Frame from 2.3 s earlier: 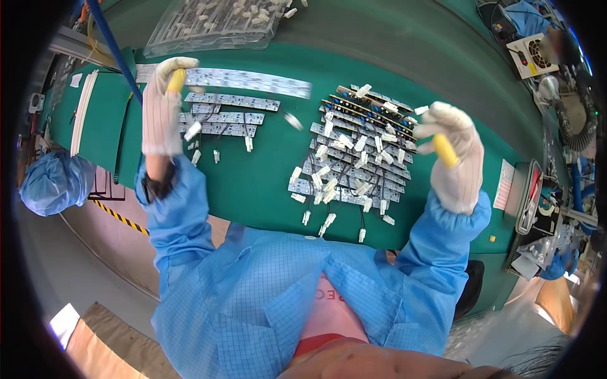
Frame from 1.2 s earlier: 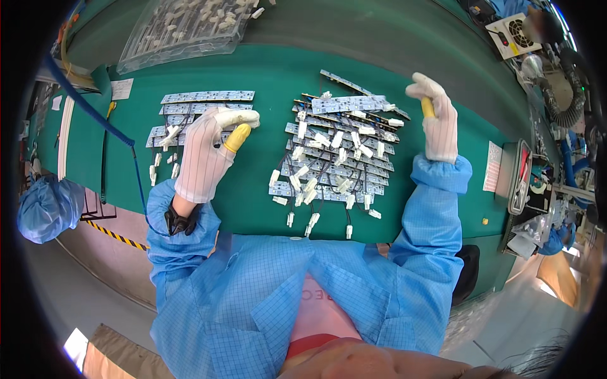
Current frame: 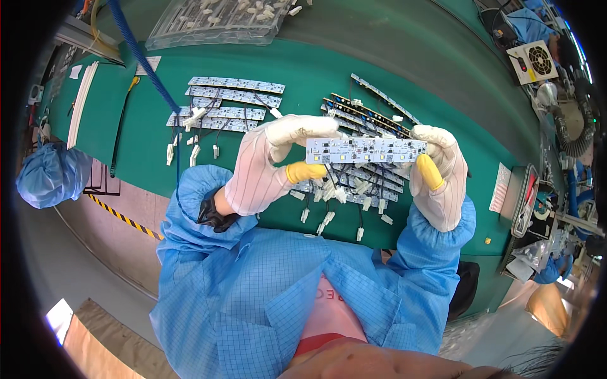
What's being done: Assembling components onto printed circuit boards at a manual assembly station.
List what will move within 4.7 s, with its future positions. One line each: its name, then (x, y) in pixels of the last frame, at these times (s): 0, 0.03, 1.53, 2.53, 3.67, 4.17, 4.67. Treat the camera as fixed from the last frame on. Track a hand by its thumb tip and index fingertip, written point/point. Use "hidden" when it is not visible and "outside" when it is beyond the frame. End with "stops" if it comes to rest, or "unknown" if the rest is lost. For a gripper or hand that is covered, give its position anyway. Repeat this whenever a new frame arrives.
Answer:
short white LED circuit board: (365, 151) (365, 149) (351, 142) (344, 144) (339, 138) (355, 137) (340, 131)
left hand: (326, 175)/(329, 127) (324, 175)/(329, 127) (312, 154)/(311, 108) (315, 132)/(309, 91) (295, 124)/(295, 89) (306, 130)/(314, 115) (295, 120)/(313, 98)
right hand: (423, 157)/(417, 130) (424, 157)/(418, 130) (413, 161)/(409, 134) (394, 182)/(402, 151) (405, 172)/(400, 140) (412, 150)/(404, 150) (391, 160)/(387, 137)

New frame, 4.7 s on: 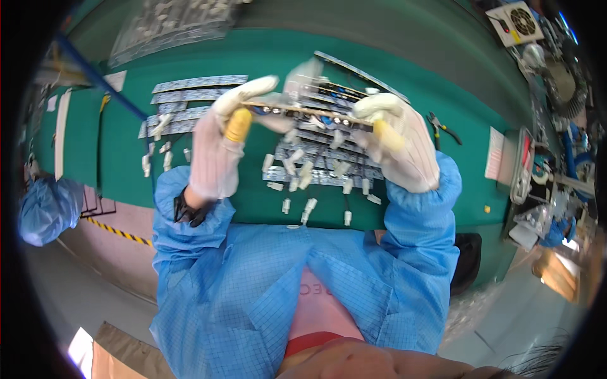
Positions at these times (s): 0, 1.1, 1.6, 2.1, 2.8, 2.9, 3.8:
bunch of wired LED circuit boards: (182, 112) (182, 112) (178, 117) (165, 108) outside outside hidden
long white LED circuit board: (360, 73) (360, 73) (360, 73) (360, 73) (360, 73) (360, 73) (320, 139)
left hand: (249, 112)/(271, 85) (200, 168)/(199, 92) (205, 155)/(217, 104) (203, 161)/(219, 118) outside outside (251, 125)/(300, 118)
right hand: (366, 138)/(360, 114) (429, 132)/(409, 105) (433, 120)/(418, 98) (460, 95)/(453, 87) (431, 94)/(424, 91) (431, 94)/(424, 91) (377, 163)/(392, 140)

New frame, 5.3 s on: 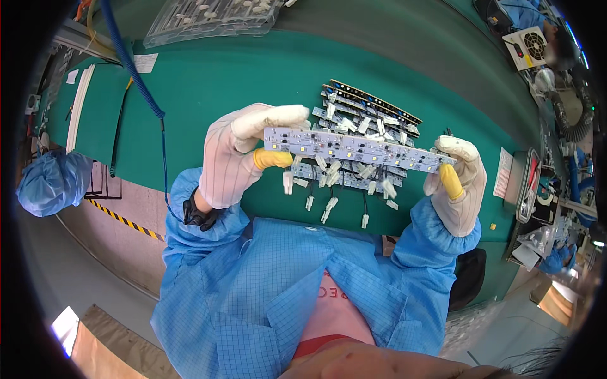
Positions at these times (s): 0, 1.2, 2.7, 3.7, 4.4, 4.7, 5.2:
long white LED circuit board: (356, 149) (354, 141) (349, 132) stops
left hand: (289, 170)/(297, 114) (266, 124)/(272, 89) (280, 149)/(290, 96) (280, 126)/(281, 81) (282, 98)/(279, 75) (269, 103)/(259, 74) (263, 119)/(263, 77)
right hand: (450, 166)/(444, 140) (443, 183)/(423, 143) (438, 150)/(428, 129) (433, 163)/(429, 137) (424, 187)/(417, 148) (428, 182)/(418, 140) (426, 173)/(426, 138)

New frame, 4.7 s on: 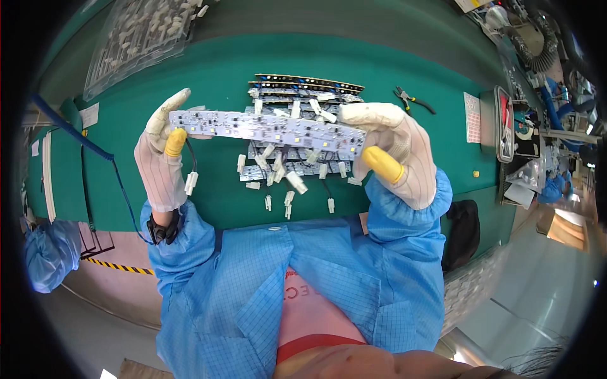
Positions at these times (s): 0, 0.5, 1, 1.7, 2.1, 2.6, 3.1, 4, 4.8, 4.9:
long white LED circuit board: (267, 129) (269, 126) (270, 121) (280, 121) (268, 121) (269, 107) (169, 111) (163, 112) stops
long white LED circuit board: (305, 88) (305, 88) (305, 88) (305, 88) (305, 88) (305, 88) (303, 84) (283, 125) (277, 132) (273, 133)
left hand: (187, 123)/(180, 95) (181, 142)/(180, 98) (185, 153)/(187, 103) (191, 118)/(198, 109) (171, 122)/(183, 106) (162, 117)/(193, 88) (128, 121)/(123, 103) (233, 165)/(230, 111) (227, 168)/(214, 119) (219, 166)/(208, 119)
right hand: (363, 153)/(349, 110) (365, 143)/(357, 105) (372, 115)/(356, 94) (369, 121)/(357, 128) (369, 111)/(347, 129) (369, 97)/(350, 83) (353, 83)/(349, 72) (376, 103)/(362, 92) (382, 113)/(381, 97) (384, 116)/(379, 98)

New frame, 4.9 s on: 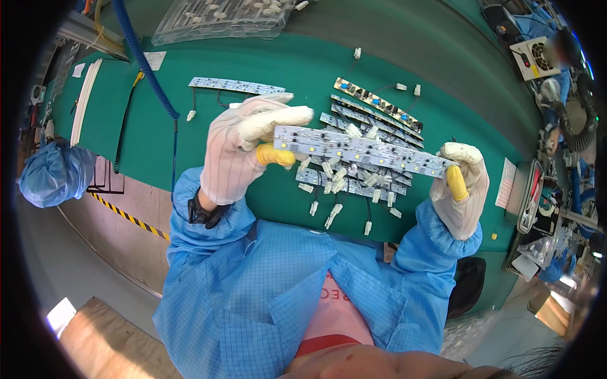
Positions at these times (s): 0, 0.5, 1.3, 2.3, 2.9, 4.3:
long white LED circuit board: (362, 150) (358, 149) (358, 145) (354, 140) (352, 143) (353, 134)
left hand: (302, 161)/(299, 112) (287, 158)/(288, 106) (274, 120)/(275, 82) (294, 149)/(295, 105) (278, 103)/(272, 77) (254, 98)/(264, 84)
right hand: (449, 165)/(447, 148) (445, 169)/(438, 151) (445, 185)/(430, 151) (445, 153)/(434, 136) (437, 193)/(422, 152) (445, 153)/(408, 158)

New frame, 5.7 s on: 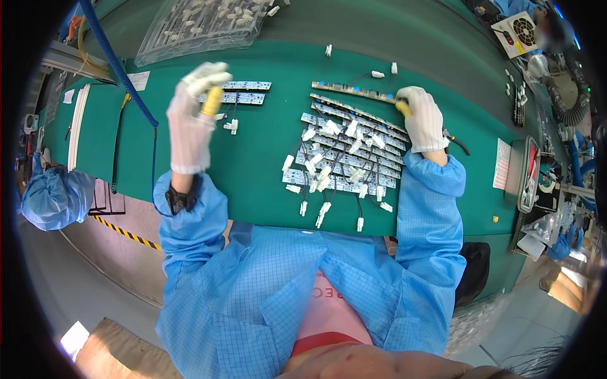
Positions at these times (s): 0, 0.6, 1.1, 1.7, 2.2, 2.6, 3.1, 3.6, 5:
long white LED circuit board: (358, 92) (352, 133) (347, 139) (332, 138) (321, 139) (313, 138) (319, 139) (315, 140) (319, 134)
left hand: (221, 92)/(225, 75) (283, 154)/(285, 110) (272, 162)/(280, 120) (241, 154)/(255, 107) (231, 141)/(233, 96) (228, 124)/(229, 93) (231, 135)/(230, 97) (222, 144)/(229, 99) (235, 144)/(237, 101)
right hand: (403, 107)/(404, 98) (443, 135)/(419, 121) (447, 145)/(427, 126) (433, 155)/(419, 127) (414, 157)/(406, 134) (406, 174)/(399, 138) (415, 167)/(408, 136) (411, 164)/(405, 133) (418, 145)/(406, 125)

